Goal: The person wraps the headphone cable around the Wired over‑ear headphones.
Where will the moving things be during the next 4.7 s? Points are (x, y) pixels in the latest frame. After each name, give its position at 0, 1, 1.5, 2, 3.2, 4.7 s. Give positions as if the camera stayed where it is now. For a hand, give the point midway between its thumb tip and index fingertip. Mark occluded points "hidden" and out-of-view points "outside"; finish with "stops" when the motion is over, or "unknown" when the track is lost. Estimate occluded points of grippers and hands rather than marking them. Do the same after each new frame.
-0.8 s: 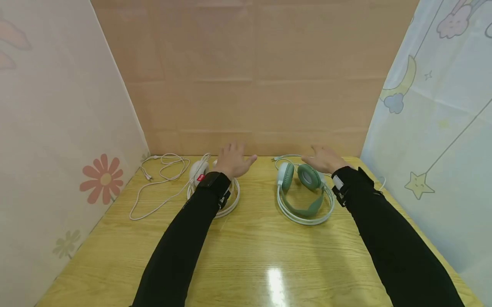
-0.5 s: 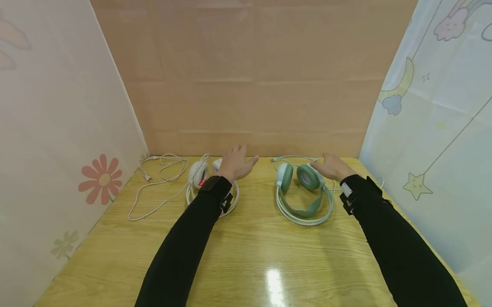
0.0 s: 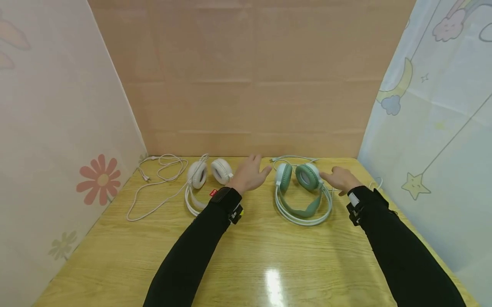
green wired over-ear headphones: (302, 191) (302, 191) (301, 191) (295, 190) (286, 187) (287, 185)
left hand: (271, 162) (307, 200) (312, 213) (313, 211) (315, 216) (280, 197)
right hand: (333, 173) (327, 184) (327, 191) (323, 183) (317, 199) (322, 182)

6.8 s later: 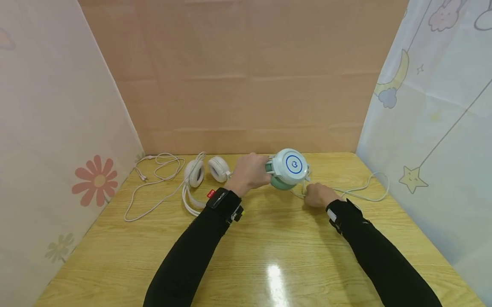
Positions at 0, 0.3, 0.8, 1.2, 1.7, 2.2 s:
left hand: (270, 174) (266, 172) (265, 168) (266, 166) (270, 162) unknown
right hand: (316, 201) (311, 207) (305, 215) (301, 202) (291, 201) unknown

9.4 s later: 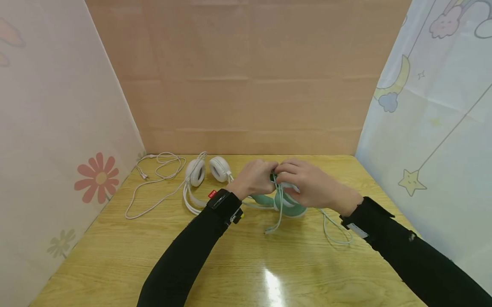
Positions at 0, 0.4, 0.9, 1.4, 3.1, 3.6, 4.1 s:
green wired over-ear headphones: (290, 196) (293, 196) (292, 194) (292, 188) (292, 182) (289, 175) hidden
left hand: (276, 181) (280, 184) (276, 183) (275, 178) (273, 170) (272, 163) unknown
right hand: (286, 188) (296, 166) (328, 160) (337, 180) unknown

